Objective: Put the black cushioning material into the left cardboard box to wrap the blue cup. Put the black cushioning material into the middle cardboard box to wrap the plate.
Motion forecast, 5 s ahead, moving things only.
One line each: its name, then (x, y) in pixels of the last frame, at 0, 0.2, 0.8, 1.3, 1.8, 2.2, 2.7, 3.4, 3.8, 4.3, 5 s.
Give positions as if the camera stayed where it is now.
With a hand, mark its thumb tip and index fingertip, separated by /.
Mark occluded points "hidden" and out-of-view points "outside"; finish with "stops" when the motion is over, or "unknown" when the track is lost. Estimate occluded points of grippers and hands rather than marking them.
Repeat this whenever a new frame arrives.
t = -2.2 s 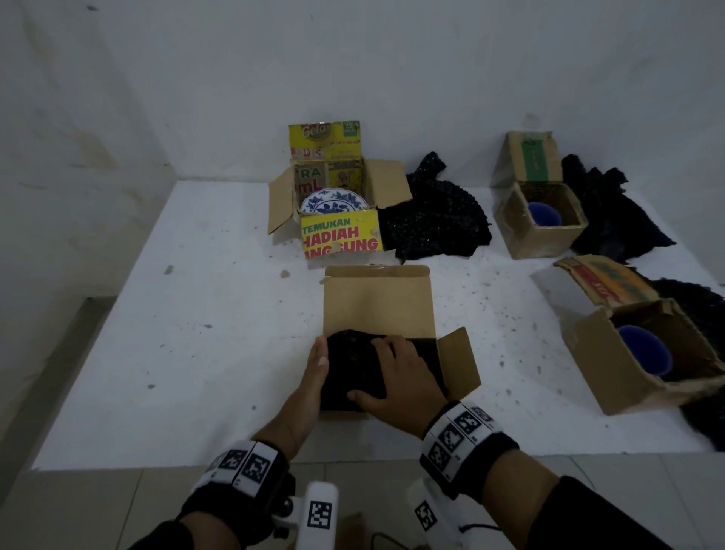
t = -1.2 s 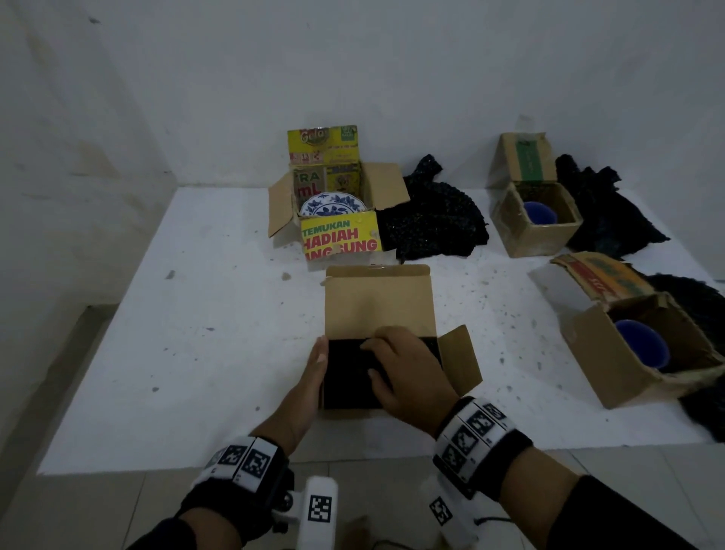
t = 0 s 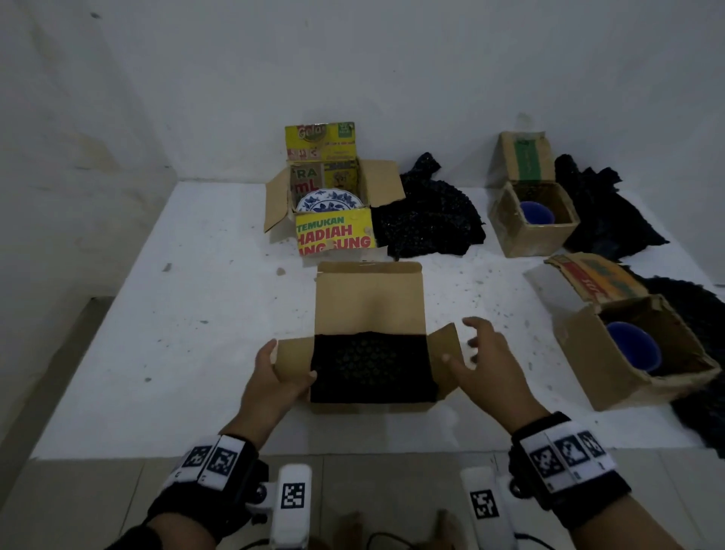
plain brown cardboard box: (372, 346) (371, 346) (372, 348) (373, 345) (374, 366) (369, 371) (368, 371) (367, 368) (369, 369) (367, 374) hidden
left hand: (318, 373)/(277, 337) (316, 368)/(292, 332) (322, 385)/(328, 351) (328, 385)/(303, 316) (320, 390)/(319, 325) (312, 383)/(329, 342) (338, 402)/(326, 344) (339, 402)/(326, 342) (338, 402)/(326, 343) (349, 380)/(343, 315) (439, 234)/(442, 196)
right hand: (444, 356)/(460, 320) (422, 380)/(434, 333) (409, 391)/(402, 349) (406, 382)/(416, 294) (424, 367)/(414, 332) (405, 393)/(410, 357) (378, 420)/(374, 378) (349, 410)/(372, 373) (381, 435)/(362, 374) (387, 374)/(382, 343) (440, 247)/(452, 222)

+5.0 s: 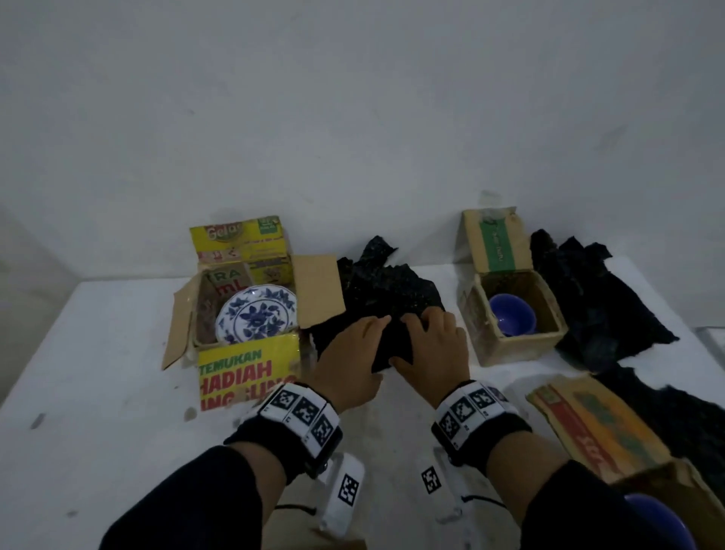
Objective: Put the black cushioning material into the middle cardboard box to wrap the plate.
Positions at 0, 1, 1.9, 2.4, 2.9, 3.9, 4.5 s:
yellow printed cardboard box: (249, 318) (249, 318) (243, 315) (248, 312) (245, 304) (242, 304) (245, 314)
black cushioning piece: (385, 323) (374, 296) (224, 288) (230, 293) (223, 300) (233, 311) (232, 312)
left hand: (386, 366)/(389, 312) (330, 319)/(343, 303) (188, 300)/(192, 285) (192, 323)/(196, 294) (193, 325)/(195, 295) (193, 320)/(198, 296) (195, 319)/(197, 296)
right hand: (393, 374)/(407, 336) (415, 301)/(402, 288) (246, 270)/(235, 281) (227, 298)/(227, 284) (220, 308)/(223, 298) (235, 323)/(223, 296) (240, 316)/(238, 311)

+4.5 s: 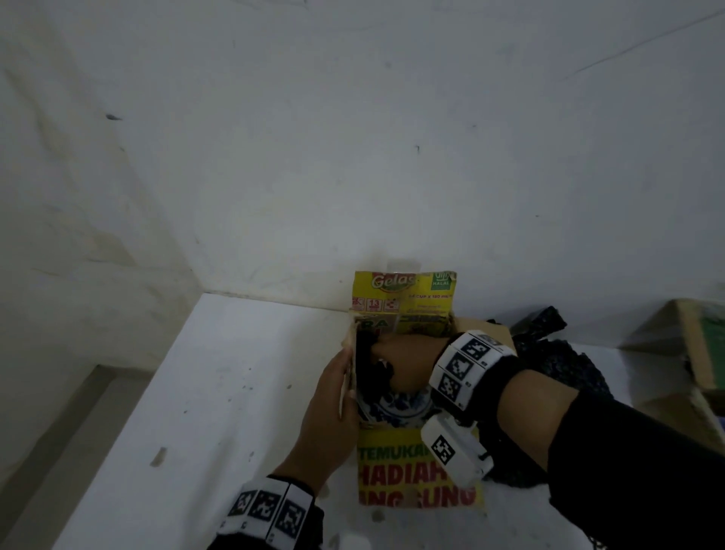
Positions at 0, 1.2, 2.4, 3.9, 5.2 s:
yellow printed cardboard box: (408, 386) (405, 384) (444, 376) (444, 376) (403, 380)
black cushioning piece: hidden hidden (579, 381) (640, 361) (412, 334)
left hand: (352, 381)/(346, 347) (353, 383)/(346, 347) (578, 403)/(578, 371) (615, 325)/(653, 313) (363, 381)/(356, 334)
right hand: (386, 377)/(380, 367) (387, 397)/(382, 394) (570, 410)/(578, 352) (661, 322)/(696, 305) (429, 336)/(423, 337)

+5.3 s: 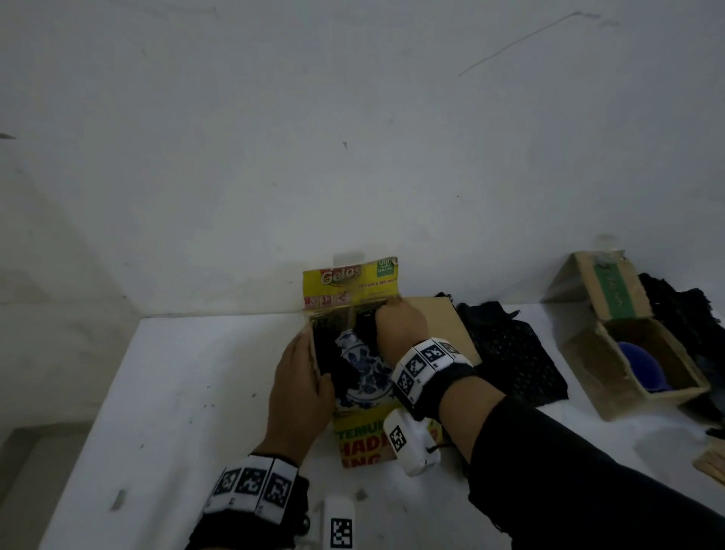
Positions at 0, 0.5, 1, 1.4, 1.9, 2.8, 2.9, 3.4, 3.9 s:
yellow printed cardboard box: (362, 361) (359, 361) (359, 365) (359, 362) (383, 374) (399, 366) stops
black cushioning piece: (367, 323) (374, 327) (376, 326) (375, 331) (384, 335) stops
black cushioning piece: hidden hidden hidden hidden (486, 428) (516, 438) (532, 434) (621, 372) (516, 357)
left hand: (328, 367)/(316, 325) (325, 368)/(310, 328) (325, 369)/(311, 332) (322, 374)/(309, 333) (390, 365)/(377, 322) (503, 432)/(516, 386) (517, 426)/(515, 376) (619, 400)/(590, 331) (478, 352)/(504, 348)
right hand: (383, 322)/(381, 327) (372, 356)/(380, 336) (367, 375)/(367, 327) (368, 373)/(369, 333) (483, 339)/(456, 311) (508, 411)/(503, 416) (524, 406)/(523, 412) (607, 348)/(604, 338) (507, 361)/(499, 312)

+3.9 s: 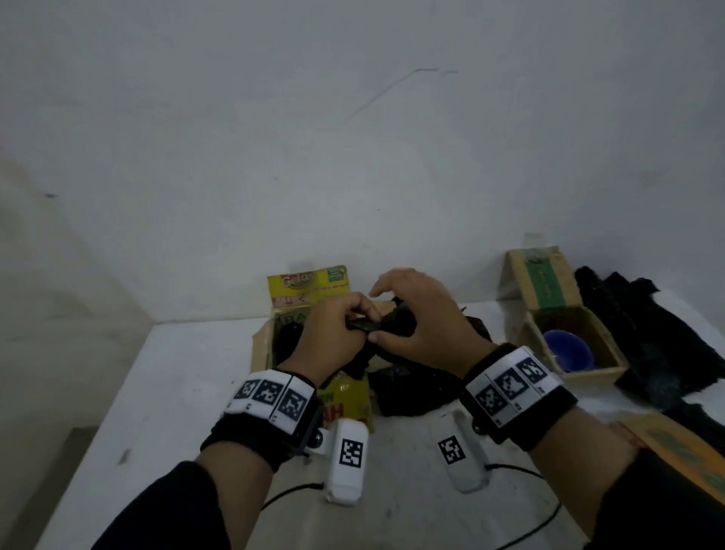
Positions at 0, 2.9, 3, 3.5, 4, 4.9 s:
yellow printed cardboard box: (312, 335) (319, 354) (320, 354) (321, 353) (319, 356) (319, 345)
black cushioning piece: (376, 327) (293, 375) (291, 377) (286, 373) (289, 373) (294, 374)
left hand: (365, 329)/(377, 322) (265, 373)/(265, 337) (265, 374)/(265, 338) (267, 371)/(268, 336) (295, 343)/(299, 313) (443, 341)/(431, 312)
right hand: (370, 331)/(369, 294) (297, 377)/(300, 387) (292, 374)/(298, 395) (277, 372)/(291, 393) (370, 297)/(357, 310) (455, 329)/(446, 300)

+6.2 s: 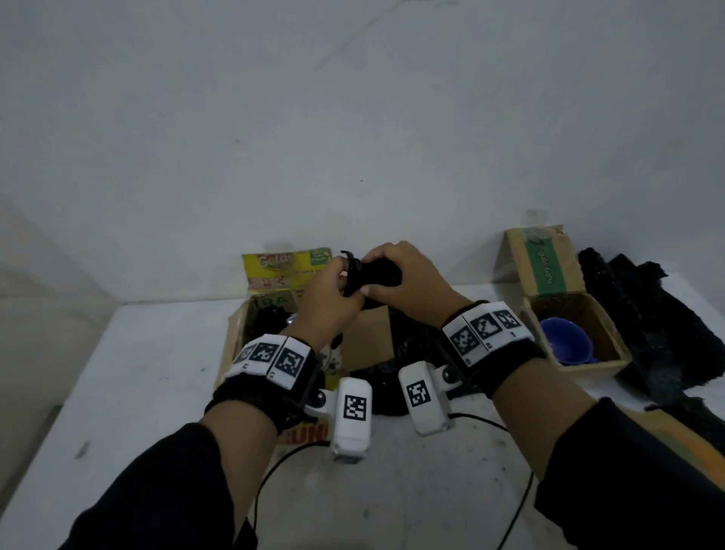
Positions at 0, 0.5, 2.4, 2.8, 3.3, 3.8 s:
yellow printed cardboard box: (283, 323) (291, 345) (299, 345) (291, 346) stops
black cushioning piece: (372, 273) (314, 363) hidden hidden hidden hidden
left hand: (367, 285)/(364, 269) (267, 343)/(271, 319) (211, 328)/(254, 311) (276, 319)/(277, 307) (421, 375)/(428, 354) (412, 375)/(398, 341)
right hand: (363, 289)/(362, 263) (323, 341)/(319, 352) (305, 367)/(314, 342) (326, 325)/(329, 333) (427, 347)/(413, 322) (418, 357)/(415, 353)

